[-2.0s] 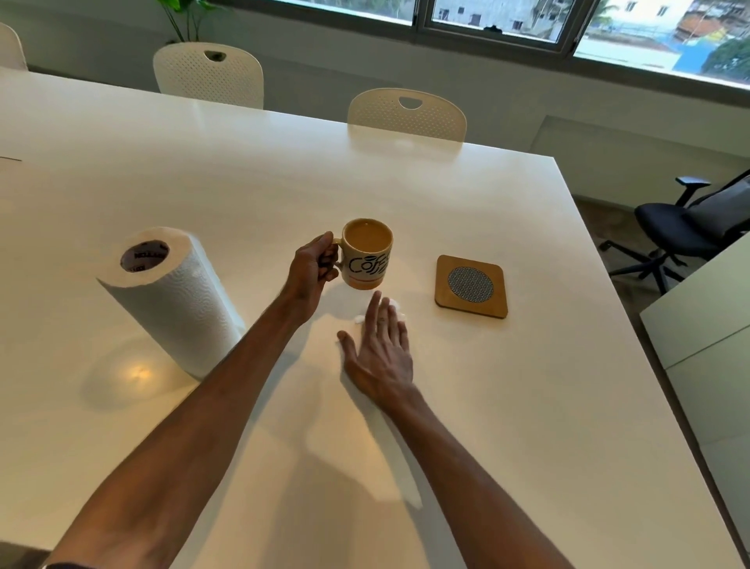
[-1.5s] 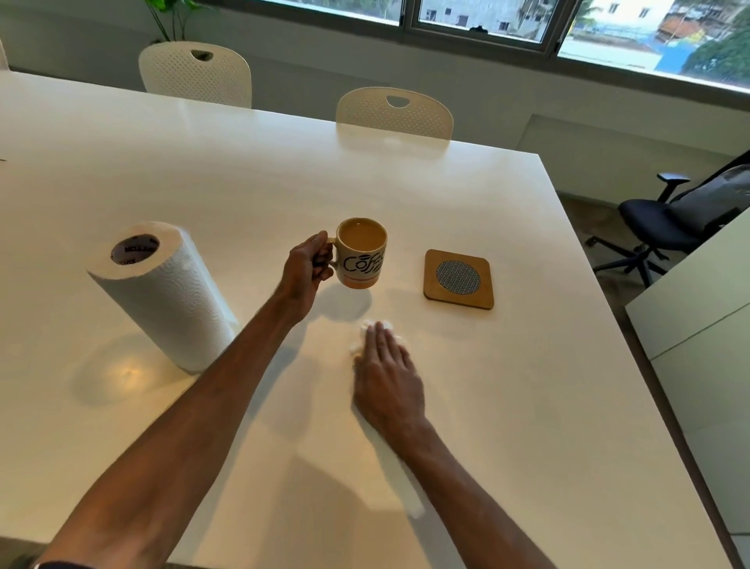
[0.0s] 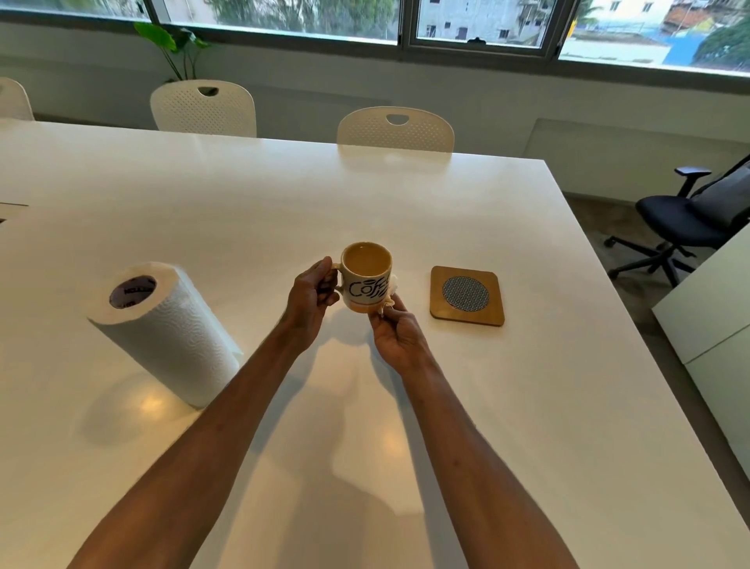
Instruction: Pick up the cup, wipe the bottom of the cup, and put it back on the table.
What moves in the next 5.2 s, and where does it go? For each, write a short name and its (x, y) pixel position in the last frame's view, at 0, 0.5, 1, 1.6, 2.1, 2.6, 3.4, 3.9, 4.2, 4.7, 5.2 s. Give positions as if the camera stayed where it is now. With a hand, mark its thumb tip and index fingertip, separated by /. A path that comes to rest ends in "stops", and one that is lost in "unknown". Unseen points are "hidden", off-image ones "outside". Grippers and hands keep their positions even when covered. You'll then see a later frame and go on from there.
orange and cream coffee mug: (366, 277) (369, 277) (361, 277) (364, 278) (365, 280) (369, 279) (372, 284) (367, 287) (364, 293) stops
crumpled white tissue: (388, 296) (353, 316) (340, 321) (369, 342) (419, 322) (405, 281) (413, 301) (397, 302) (391, 302) (389, 305) (394, 308)
left hand: (328, 264)/(330, 279) (332, 265)/(336, 279) (324, 264)/(326, 281) (326, 266)/(328, 282) (328, 266)/(328, 283) (332, 266)/(333, 283) (337, 272)/(338, 288) (331, 277)/(335, 292) (329, 283)/(332, 296) stops
right hand: (379, 312)/(377, 288) (359, 329)/(356, 309) (346, 335)/(343, 316) (376, 361)/(371, 329) (410, 318)/(411, 315) (402, 280)/(405, 261) (414, 305)/(412, 275) (403, 299)/(394, 274) (398, 303)/(390, 280) stops

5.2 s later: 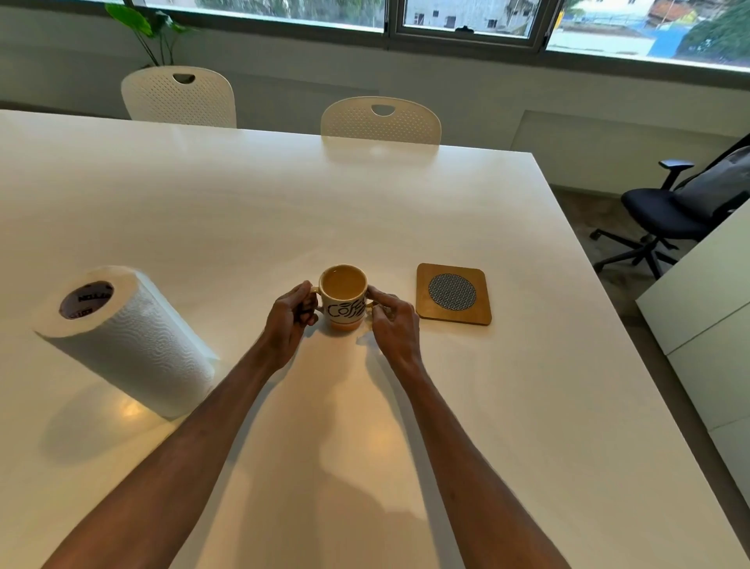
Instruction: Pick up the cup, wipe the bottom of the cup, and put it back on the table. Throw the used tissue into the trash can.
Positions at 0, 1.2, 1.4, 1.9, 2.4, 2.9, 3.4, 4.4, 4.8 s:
crumpled white tissue: (377, 309) (372, 353) (383, 373) (464, 458) outside outside outside outside outside
left hand: (307, 287)/(311, 301) (368, 401)/(353, 359) (386, 425)/(386, 389) (475, 558)/(485, 523) outside outside outside outside outside
right hand: (381, 309)/(371, 285) (382, 384)/(380, 364) (396, 417)/(397, 396) (502, 554)/(504, 534) outside outside outside outside outside

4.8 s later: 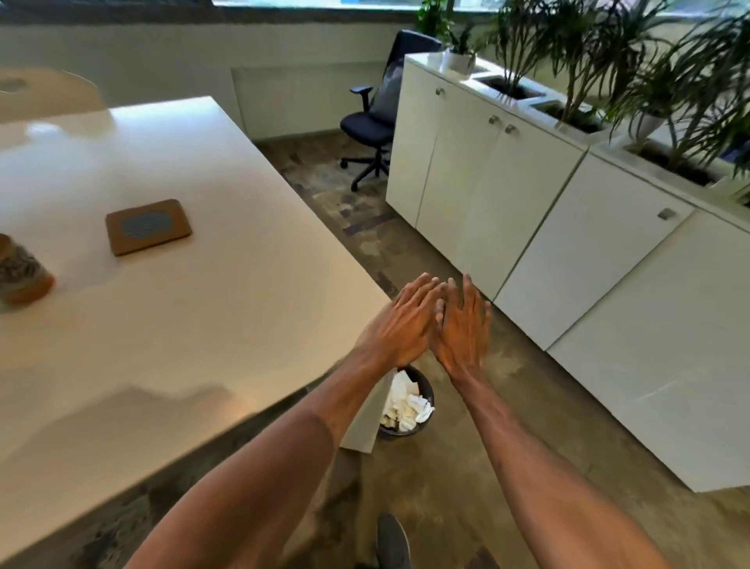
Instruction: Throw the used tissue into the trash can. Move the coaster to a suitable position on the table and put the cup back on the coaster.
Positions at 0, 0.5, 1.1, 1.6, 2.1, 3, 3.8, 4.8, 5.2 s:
square wooden coaster with mesh center: (148, 225) (148, 225) (148, 225) (148, 225) (151, 226) (135, 245) (140, 342) (143, 354) (142, 354)
left hand: (438, 310)/(440, 281) (262, 292)/(252, 262) (118, 269)/(99, 246) (116, 237)/(95, 225) (117, 229)/(103, 231) (87, 265)/(77, 249) (78, 383)/(71, 357) (81, 390)/(75, 368) (81, 394)/(73, 367)
right hand: (441, 304)/(454, 282) (301, 275)/(309, 252) (156, 248)/(156, 225) (154, 218)/(160, 204) (175, 212)/(179, 212) (170, 230)/(174, 223) (182, 326)/(188, 315) (184, 336)/(190, 322) (182, 333)/(189, 320)

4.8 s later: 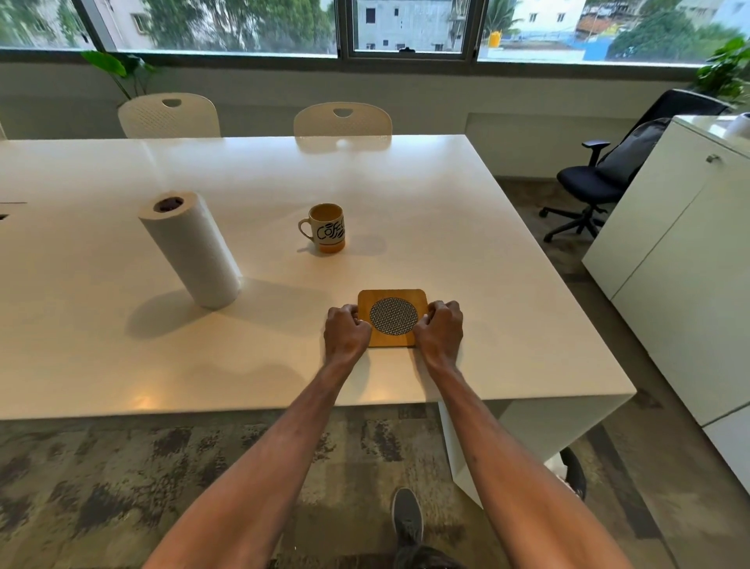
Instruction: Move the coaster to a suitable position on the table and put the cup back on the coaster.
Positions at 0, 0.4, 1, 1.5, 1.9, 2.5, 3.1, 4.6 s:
orange and cream coffee mug: (327, 229) (327, 229) (327, 229) (327, 229) (327, 229) (328, 226) (352, 229) (395, 290)
left hand: (358, 324)/(355, 307) (358, 326)/(355, 307) (348, 313)/(353, 313) (316, 252)/(314, 246) (299, 219)/(295, 221) (301, 219)/(305, 227) (323, 220)/(328, 228) (363, 278)/(367, 285)
right hand: (429, 315)/(433, 307) (428, 313)/(433, 305) (427, 314)/(432, 308) (381, 264)/(380, 249) (341, 239)/(352, 212) (333, 236)/(338, 218) (355, 242)/(362, 223) (397, 310)/(408, 284)

